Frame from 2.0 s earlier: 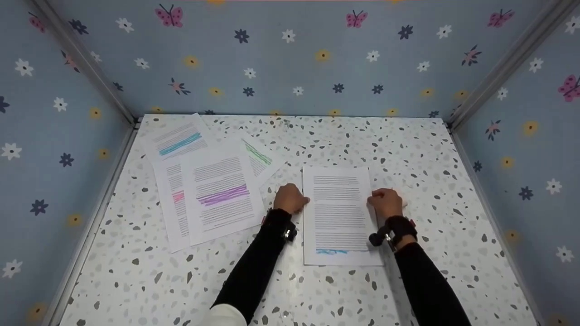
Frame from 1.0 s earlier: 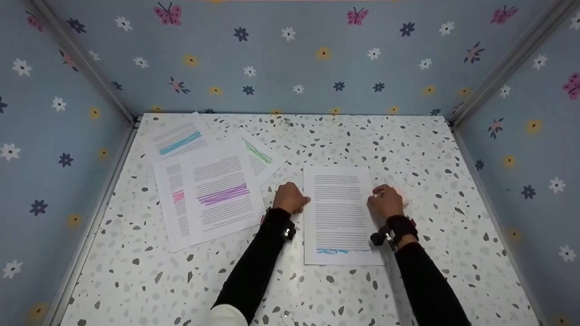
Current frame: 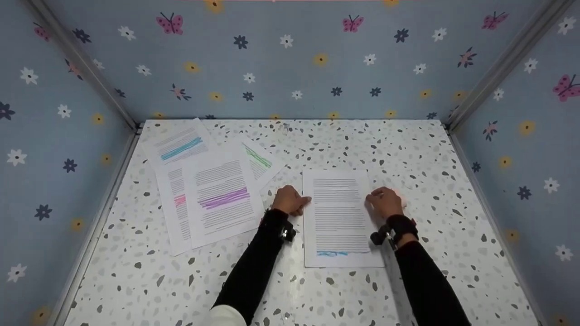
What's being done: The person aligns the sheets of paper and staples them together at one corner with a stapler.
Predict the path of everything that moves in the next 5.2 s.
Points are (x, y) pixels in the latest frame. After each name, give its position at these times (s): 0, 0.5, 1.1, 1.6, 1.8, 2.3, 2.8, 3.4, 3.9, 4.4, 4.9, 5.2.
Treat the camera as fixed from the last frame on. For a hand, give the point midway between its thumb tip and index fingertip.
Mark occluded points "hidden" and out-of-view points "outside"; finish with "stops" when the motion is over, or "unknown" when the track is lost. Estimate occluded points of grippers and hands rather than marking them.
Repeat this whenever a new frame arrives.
printed sheet with purple highlight: (224, 195) (224, 195) (224, 195) (229, 197) (238, 201) (251, 206) (250, 207) (251, 206) stops
left hand: (300, 199) (269, 173) (207, 169) (221, 185) (229, 189) (238, 187) (207, 179) (204, 183) (207, 187) (213, 186) (217, 188) (217, 190)
right hand: (364, 192) (354, 171) (314, 166) (304, 174) (305, 174) (306, 175) (292, 173) (284, 184) (282, 184) (277, 185) stops

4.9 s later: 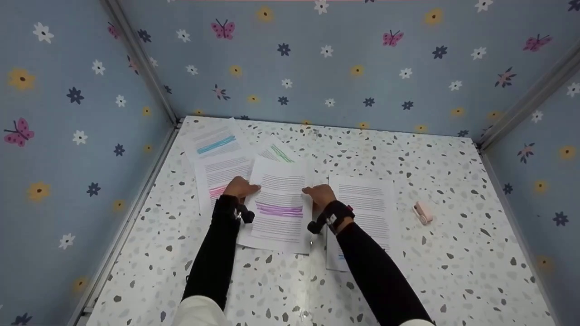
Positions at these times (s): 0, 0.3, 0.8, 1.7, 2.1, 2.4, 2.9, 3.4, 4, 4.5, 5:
printed sheet with purple highlight: (279, 205) (281, 206) (281, 207) (309, 190) (338, 192) (353, 201) (361, 212) (365, 215) (366, 221) stops
left hand: (247, 184) (247, 186) (248, 186) (277, 172) (306, 174) (319, 181) (324, 193) (327, 196) (328, 204) stops
right hand: (301, 187) (304, 188) (303, 190) (334, 179) (360, 181) (374, 186) (381, 198) (386, 201) (390, 207) stops

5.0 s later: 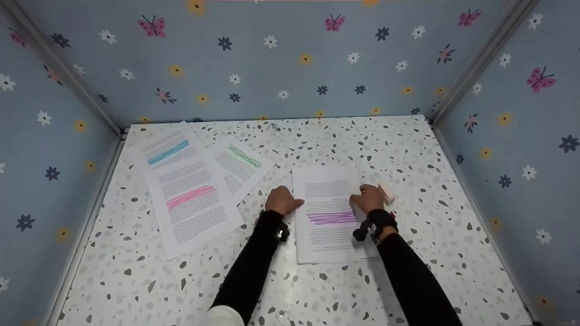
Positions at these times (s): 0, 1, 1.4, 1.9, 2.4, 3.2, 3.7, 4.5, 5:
printed sheet with pink highlight: (191, 199) (191, 199) (191, 199) (191, 199) (191, 199) (191, 199) (191, 199) (192, 199) (229, 202)
left hand: (292, 200) (292, 201) (292, 201) (292, 201) (291, 200) (292, 200) (270, 179) (213, 183) (251, 192)
right hand: (350, 193) (351, 188) (351, 189) (350, 189) (351, 189) (351, 188) (352, 178) (356, 181) (351, 179)

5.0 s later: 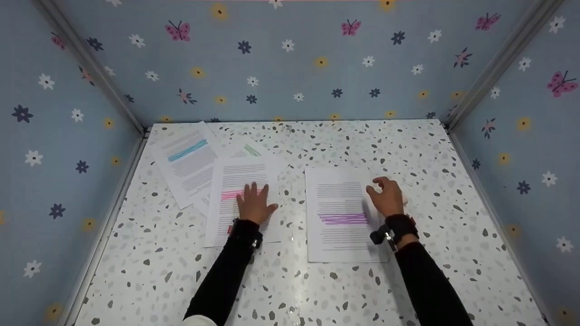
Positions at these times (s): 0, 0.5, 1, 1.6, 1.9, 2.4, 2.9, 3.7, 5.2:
printed sheet with pink highlight: (244, 199) (252, 201) (252, 200) (252, 200) (252, 200) (254, 202) (254, 203) (256, 204) (268, 181)
left hand: (264, 191) (266, 184) (207, 166) (209, 183) (211, 183) (213, 183) (220, 187) (220, 192) (230, 169)
right hand: (364, 180) (358, 180) (344, 161) (292, 171) (287, 178) (284, 180) (277, 185) (279, 189) (294, 169)

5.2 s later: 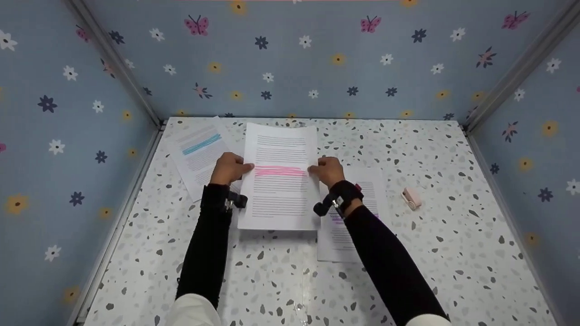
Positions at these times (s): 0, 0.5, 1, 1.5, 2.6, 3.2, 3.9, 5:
printed sheet with pink highlight: (280, 177) (304, 166) (334, 171) (350, 188) (356, 211) stops
left hand: (243, 165) (268, 152) (297, 156) (313, 172) (317, 198) (317, 195) (315, 198) (314, 198)
right hand: (307, 166) (329, 153) (358, 159) (372, 175) (378, 196) stops

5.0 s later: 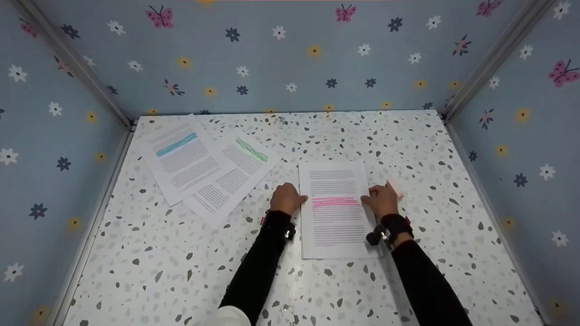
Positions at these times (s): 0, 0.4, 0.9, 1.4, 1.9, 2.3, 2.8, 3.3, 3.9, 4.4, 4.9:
printed sheet with blue highlight: (183, 158) (183, 158) (183, 158) (183, 158) (183, 158) (183, 158) (183, 158) (183, 158) (183, 158) (182, 160) (210, 164)
left hand: (296, 196) (296, 196) (296, 196) (295, 196) (290, 187) (293, 187) (287, 182) (251, 154) (204, 156) (201, 172) (224, 183)
right hand: (360, 190) (360, 190) (360, 189) (359, 189) (364, 187) (364, 188) (364, 186) (360, 175) (329, 162) (323, 165) (328, 168)

